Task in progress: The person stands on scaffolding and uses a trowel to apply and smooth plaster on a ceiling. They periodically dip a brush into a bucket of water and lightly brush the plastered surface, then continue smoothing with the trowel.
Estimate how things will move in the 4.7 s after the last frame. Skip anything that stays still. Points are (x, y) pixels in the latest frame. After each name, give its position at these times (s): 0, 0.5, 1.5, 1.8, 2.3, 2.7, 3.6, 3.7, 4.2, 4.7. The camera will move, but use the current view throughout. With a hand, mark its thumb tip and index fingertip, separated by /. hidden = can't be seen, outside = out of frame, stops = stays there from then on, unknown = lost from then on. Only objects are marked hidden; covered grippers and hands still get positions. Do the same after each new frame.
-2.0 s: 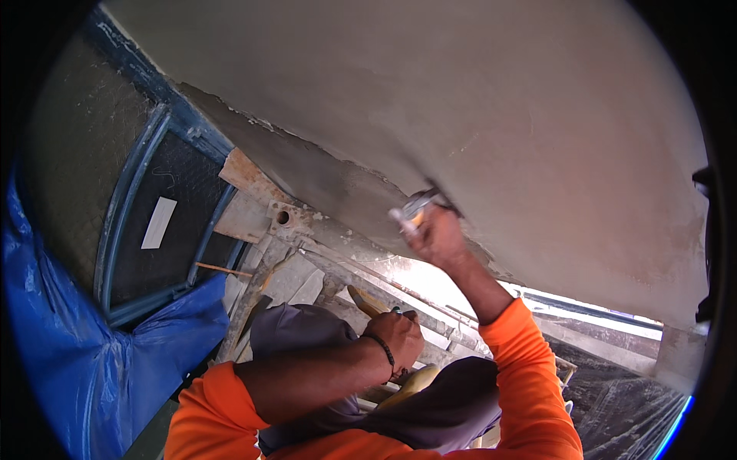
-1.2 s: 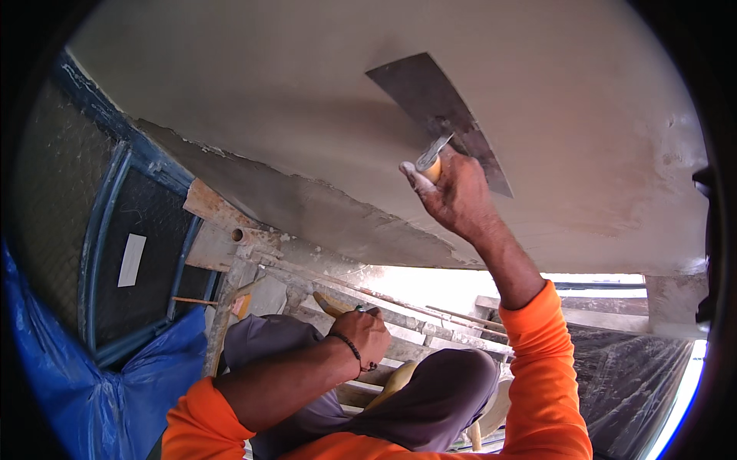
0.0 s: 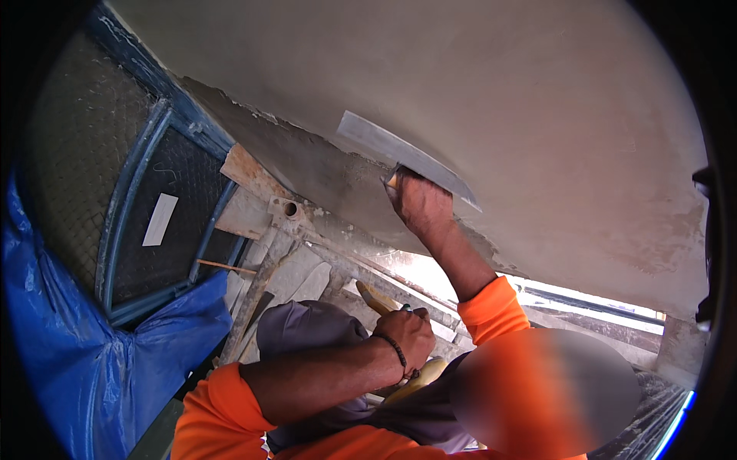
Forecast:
steel plastering trowel with wooden handle: (409, 159) (426, 126) (418, 148) (475, 99) (427, 209) (351, 153) (484, 119) (518, 143) (455, 240) (501, 210)
small hand brush: (407, 308) (407, 308) (404, 304) (403, 304) (404, 305) (397, 303) (400, 300) (400, 300) (389, 304) (394, 299)
left hand: (414, 343)/(409, 333) (414, 339)/(409, 331) (411, 338)/(406, 332) (413, 335)/(407, 328) (412, 340)/(405, 335) (407, 338)/(404, 330) (411, 332)/(406, 325) (408, 334)/(403, 328) (400, 337)/(392, 335) (402, 333)/(397, 331)
right hand: (390, 186)/(403, 174) (395, 159)/(419, 158) (394, 175)/(416, 173) (411, 148)/(440, 154) (410, 228)/(426, 217) (331, 177)/(351, 170) (428, 141)/(445, 149) (464, 161)/(478, 170) (444, 252)/(454, 243) (480, 233)/(493, 222)

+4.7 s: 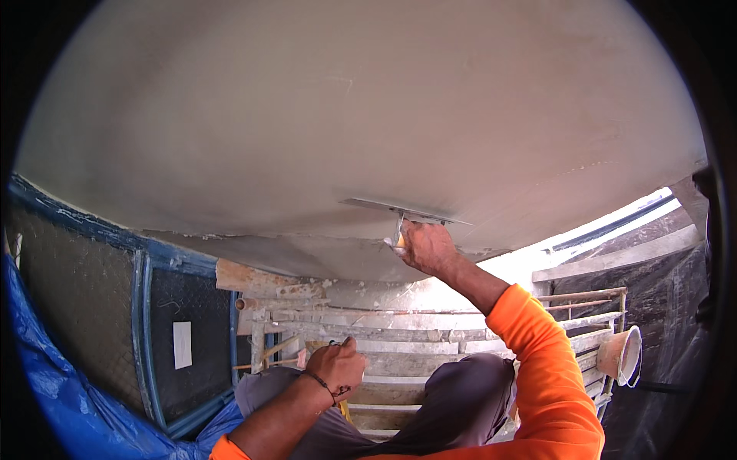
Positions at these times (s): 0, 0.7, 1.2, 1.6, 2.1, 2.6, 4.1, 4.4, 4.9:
steel plastering trowel with wooden handle: (407, 214) (661, 83) (444, 264) (445, 237) (509, 178) (649, 115) (443, 252) (432, 227) (470, 121)
left hand: (352, 371)/(352, 370) (357, 370)/(361, 367) (350, 376)/(353, 372) (341, 378)/(345, 365) (364, 374)/(367, 358) (364, 367)/(368, 361) (358, 372)/(362, 369) stops
right hand: (396, 248)/(406, 229) (623, 71)/(612, 107) (442, 281)/(446, 274) (445, 260)/(448, 250) (504, 224)/(513, 215) (630, 156)/(637, 152) (442, 267)/(446, 260) (432, 253)/(437, 244) (451, 185)/(473, 181)

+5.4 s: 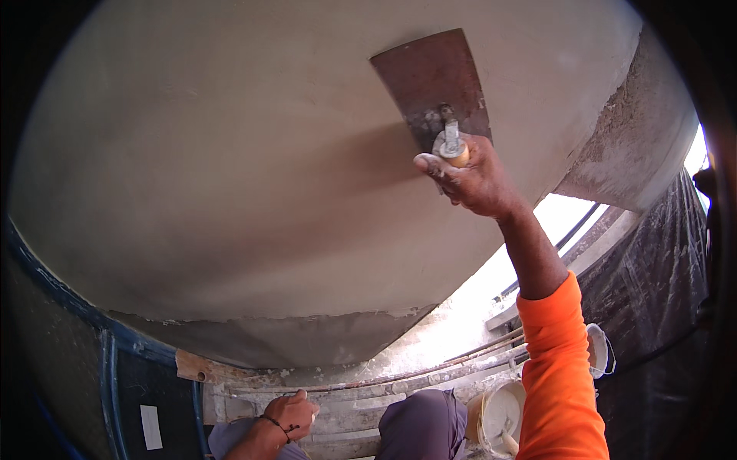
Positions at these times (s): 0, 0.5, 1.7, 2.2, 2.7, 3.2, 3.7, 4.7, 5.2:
steel plastering trowel with wooden handle: (440, 103) (412, 115) (371, 181) (376, 152) (160, 228) (274, 215) (187, 221) (397, 117) (482, 188)
left hand: (311, 422)/(312, 417) (317, 416)/(322, 413) (305, 424)/(313, 420) (297, 434)/(304, 423) (295, 431)/(296, 428) (300, 428)/(308, 424) stops
right hand: (418, 162)/(446, 177) (384, 183)/(417, 198) (358, 217)/(380, 226) (362, 169)/(376, 182) (170, 262)/(174, 246) (233, 284)/(255, 279) (175, 271)/(199, 260) (346, 144)/(358, 169) (461, 193)/(458, 211)

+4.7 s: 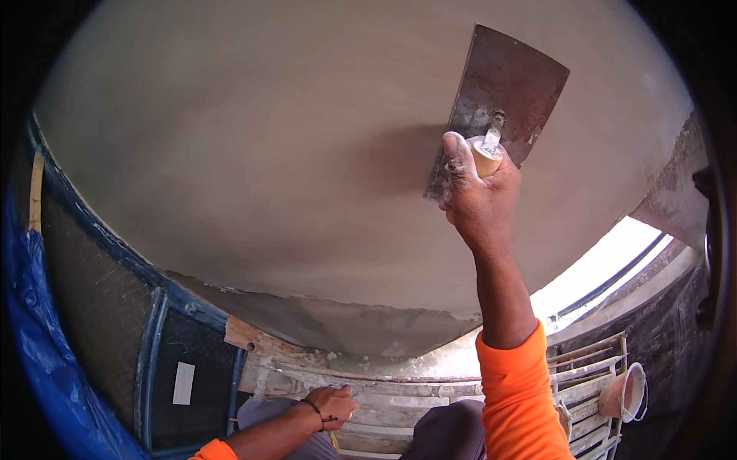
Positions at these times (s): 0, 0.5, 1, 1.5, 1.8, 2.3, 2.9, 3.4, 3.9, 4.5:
steel plastering trowel with wooden handle: (497, 115) (569, 200) (463, 97) (437, 224) (437, 141) (557, 129) (597, 226) (491, 267) (497, 222) (587, 99)
left hand: (339, 416)/(348, 412) (343, 414)/(352, 409) (353, 408)/(358, 405) (351, 406)/(357, 406) (353, 405)/(357, 405) (343, 412)/(350, 410) (344, 413)/(353, 408) (354, 408)/(360, 407) stops
right hand: (446, 136)/(455, 163) (549, 202)/(543, 221) (413, 142)/(437, 162) (429, 271)/(449, 260) (415, 202)/(443, 200) (520, 152)/(528, 176) (599, 227)/(593, 241) (480, 292)/(490, 286) (494, 257)/(506, 248) (530, 126)/(557, 126)

